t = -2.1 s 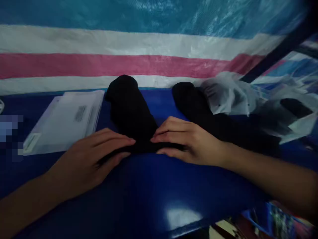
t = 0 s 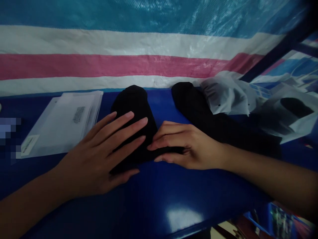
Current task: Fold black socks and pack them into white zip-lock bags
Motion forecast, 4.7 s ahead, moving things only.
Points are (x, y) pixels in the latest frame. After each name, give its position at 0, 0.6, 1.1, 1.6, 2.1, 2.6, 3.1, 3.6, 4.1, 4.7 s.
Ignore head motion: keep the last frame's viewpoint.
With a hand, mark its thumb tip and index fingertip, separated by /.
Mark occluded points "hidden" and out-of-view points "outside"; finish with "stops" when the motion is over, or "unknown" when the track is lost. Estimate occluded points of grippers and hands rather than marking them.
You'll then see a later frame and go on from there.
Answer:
black sock: (137, 126) (138, 130) (139, 126) (138, 128) (138, 124) (140, 131) (141, 132) (138, 134) (140, 141) (143, 141)
left hand: (134, 165)/(147, 140) (134, 160)/(135, 137) (131, 150)/(133, 132) (132, 158)/(135, 135) (132, 150)/(133, 131) (132, 155)/(136, 135) (131, 151)/(134, 131) (129, 155)/(128, 142) (132, 160)/(139, 134) (133, 161)/(139, 133)
right hand: (159, 166)/(149, 153) (156, 161)/(151, 150) (158, 157)/(150, 131) (157, 159)/(150, 149) (156, 159)/(147, 138) (159, 155)/(149, 143) (156, 151)/(147, 130) (158, 162)/(143, 142) (157, 154)/(140, 138) (159, 159)/(146, 142)

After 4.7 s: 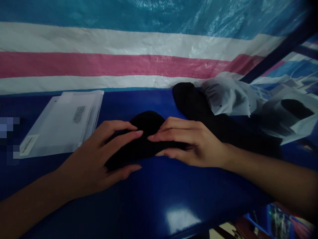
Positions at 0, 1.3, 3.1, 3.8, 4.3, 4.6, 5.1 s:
black sock: (145, 141) (147, 143) (155, 116) (156, 116) (163, 109) (160, 116) (162, 114)
white zip-lock bag: (61, 125) (61, 125) (62, 107) (86, 108) (94, 108) (98, 107) (92, 112)
left hand: (134, 162)/(142, 133) (133, 154)/(140, 129) (102, 124)/(95, 118) (87, 114)/(94, 104) (100, 119)/(105, 114) (98, 122)/(109, 116) (102, 116)/(99, 99)
right hand: (162, 160)/(149, 142) (157, 161)/(146, 133) (158, 129)/(158, 105) (159, 128)/(160, 103) (164, 129)/(169, 98) (163, 138)/(166, 106) (165, 136)/(171, 102)

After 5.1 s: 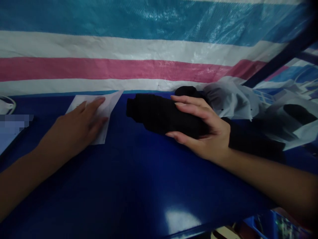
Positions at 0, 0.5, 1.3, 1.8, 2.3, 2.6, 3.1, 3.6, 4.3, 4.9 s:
black sock: (165, 116) (148, 135) (161, 123) (162, 126) (163, 124) (161, 120) (159, 115) (166, 112) (160, 132) (153, 136)
white zip-lock bag: (99, 113) (116, 109) (123, 86) (124, 98) (121, 94) (124, 97) (128, 95) (125, 110) (135, 130) (136, 128)
left hand: (108, 117)/(106, 101) (115, 132)/(121, 114) (124, 141)/(141, 117) (132, 148)/(146, 123) (101, 107)/(78, 76) (116, 113)/(96, 89) (114, 110)/(111, 95) (135, 139)/(128, 107) (136, 157)/(139, 116) (134, 154)/(138, 115)
right hand: (167, 136)/(173, 106) (159, 154)/(150, 135) (159, 135)/(156, 113) (157, 141)/(154, 114) (161, 139)/(159, 109) (163, 129)/(165, 101) (165, 123)/(168, 100) (162, 117)/(173, 102) (159, 134)/(152, 131) (158, 146)/(150, 139)

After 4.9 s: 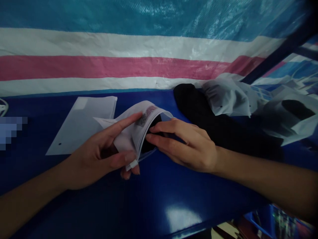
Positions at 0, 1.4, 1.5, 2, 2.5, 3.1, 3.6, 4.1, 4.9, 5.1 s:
black sock: (152, 135) (133, 138) (133, 138) (138, 141) (137, 135) (139, 125) (142, 128) (142, 115) (142, 128) (142, 126)
white zip-lock bag: (134, 127) (137, 123) (137, 124) (134, 135) (134, 131) (141, 119) (140, 121) (141, 113) (140, 128) (139, 127)
left hand: (133, 154)/(136, 113) (128, 148)/(142, 120) (126, 149)/(143, 121) (141, 179)/(152, 195) (142, 170)/(154, 176) (131, 141)/(144, 122) (132, 149)/(145, 119) (111, 129)/(125, 108) (112, 143)/(121, 153) (114, 144)/(119, 156)
right hand: (157, 145)/(149, 138) (156, 154)/(141, 149) (155, 151)/(147, 146) (148, 152)/(144, 149) (150, 150)/(142, 142) (151, 161)/(143, 154) (146, 153)/(145, 152) (179, 106)/(178, 107) (170, 135)/(154, 121) (160, 152)/(148, 120)

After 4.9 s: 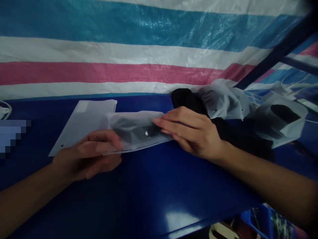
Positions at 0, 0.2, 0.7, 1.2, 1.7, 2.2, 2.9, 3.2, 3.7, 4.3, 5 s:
black sock: (142, 131) (141, 129) (157, 108) (159, 107) (146, 86) (123, 77) (81, 102) stops
white zip-lock bag: (139, 130) (138, 130) (156, 104) (157, 103) (145, 83) (122, 76) (78, 100) stops
white zip-lock bag: (83, 123) (83, 123) (83, 123) (83, 123) (101, 133) (121, 138) (123, 137) (123, 137) (114, 135) (115, 130) (115, 130)
left hand: (114, 144)/(122, 153) (116, 145)/(120, 156) (100, 125)/(133, 113) (121, 134)/(124, 121) (136, 160)/(140, 136) (141, 184)/(155, 157) (142, 183)/(155, 156) (143, 183)/(155, 157) (133, 156)/(144, 150) (130, 155)/(143, 148) (130, 153)/(143, 146)
right hand: (167, 137)/(152, 124) (158, 153)/(147, 123) (174, 108)/(166, 106) (171, 99)/(169, 107) (157, 76)/(158, 82) (135, 66)/(133, 71) (93, 83)/(101, 90) (105, 81)/(112, 85) (148, 114)/(146, 105) (149, 112)/(147, 103) (150, 110)/(148, 102)

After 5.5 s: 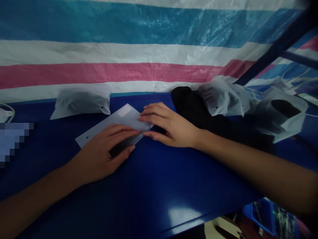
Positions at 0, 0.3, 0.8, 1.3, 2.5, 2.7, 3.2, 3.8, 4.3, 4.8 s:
white zip-lock bag: (115, 127) (113, 127) (120, 124) (128, 119) (133, 120) (138, 126) (132, 122) (94, 111) (94, 109) (87, 108)
black sock: (215, 124) (215, 124) (215, 124) (215, 124) (215, 124) (215, 124) (215, 124) (214, 134) (209, 131) (180, 151)
left hand: (135, 147)/(141, 133) (130, 144)/(137, 130) (125, 143)/(132, 128) (116, 132)/(127, 124) (121, 130)/(108, 95) (127, 139)/(118, 102) (110, 118)/(108, 101) (78, 101)/(81, 88) (130, 144)/(134, 130) (119, 136)/(121, 122)
right hand: (146, 136)/(136, 124) (144, 141)/(137, 137) (146, 132)/(142, 133) (143, 147)/(133, 144) (148, 137)/(135, 131) (146, 145)/(139, 143) (148, 140)/(129, 125) (187, 125)/(181, 109) (159, 128)/(164, 107) (115, 111)/(115, 96)

